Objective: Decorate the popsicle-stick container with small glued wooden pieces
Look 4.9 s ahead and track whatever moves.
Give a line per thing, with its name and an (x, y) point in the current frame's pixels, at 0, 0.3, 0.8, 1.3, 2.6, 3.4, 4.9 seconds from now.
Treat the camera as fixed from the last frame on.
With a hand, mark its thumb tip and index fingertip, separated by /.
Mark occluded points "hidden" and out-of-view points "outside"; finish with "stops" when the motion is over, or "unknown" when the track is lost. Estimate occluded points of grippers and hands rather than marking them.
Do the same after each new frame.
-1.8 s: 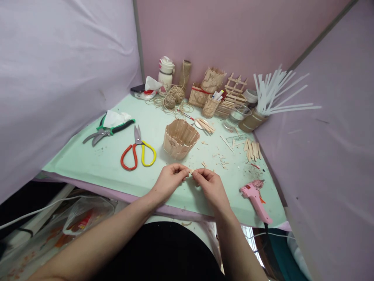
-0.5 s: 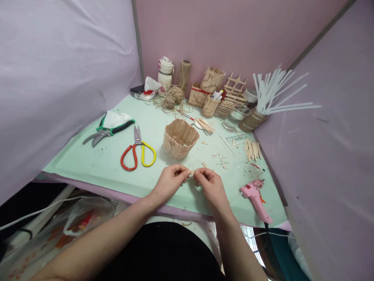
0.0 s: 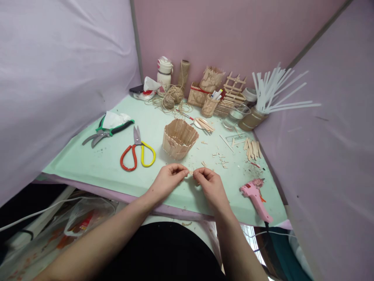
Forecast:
pink hot glue gun: (254, 195) (254, 195) (254, 195) (253, 192) (221, 192) (213, 190) hidden
small wooden decoration piece: (191, 173) (191, 174) (184, 172) (168, 163) (176, 187) (176, 190) (171, 167)
left hand: (191, 170)/(189, 174) (191, 172)/(189, 176) (184, 170)/(182, 172) (167, 165)/(166, 165) (164, 190)/(171, 190) (167, 194)/(174, 196) (165, 168)/(170, 167)
right hand: (194, 171)/(194, 177) (194, 171)/(194, 177) (227, 180)/(224, 179) (247, 194)/(258, 192) (222, 195)/(215, 212) (217, 193)/(219, 215) unknown

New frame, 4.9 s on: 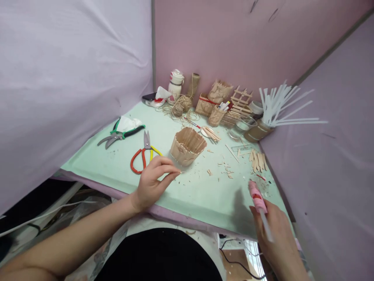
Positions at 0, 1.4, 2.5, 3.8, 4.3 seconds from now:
small wooden decoration piece: (182, 173) (187, 173) (208, 169) (197, 141) (197, 141)
left hand: (176, 173)/(181, 173) (182, 171)/(185, 171) (179, 152)/(191, 150) (192, 140)/(194, 139) (191, 139)/(195, 139)

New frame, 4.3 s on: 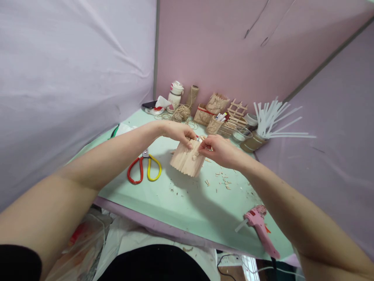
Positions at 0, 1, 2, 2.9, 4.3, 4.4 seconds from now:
left hand: (191, 150)/(195, 150) (192, 150)/(194, 150) (194, 149)/(194, 149) (192, 150)/(192, 149) (185, 154)/(183, 152) (184, 154)/(182, 152)
right hand: (203, 150)/(202, 154) (203, 149)/(203, 154) (201, 148)/(204, 152) (201, 149)/(203, 153) (183, 175)/(206, 151) (184, 175)/(206, 151)

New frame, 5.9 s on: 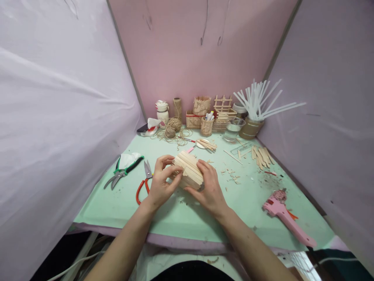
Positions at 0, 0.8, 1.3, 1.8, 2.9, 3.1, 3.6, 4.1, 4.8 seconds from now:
popsicle-stick container: (188, 170) (188, 171) (188, 171) (188, 171) (187, 171) (187, 171) (187, 171) (187, 167) (179, 159)
left hand: (179, 172)/(183, 170) (179, 172)/(183, 170) (179, 173)/(183, 170) (179, 174)/(182, 168) (182, 170)/(182, 163) (182, 170)/(182, 163) (182, 170)/(182, 163) (175, 176)/(165, 165) (179, 170)/(170, 155)

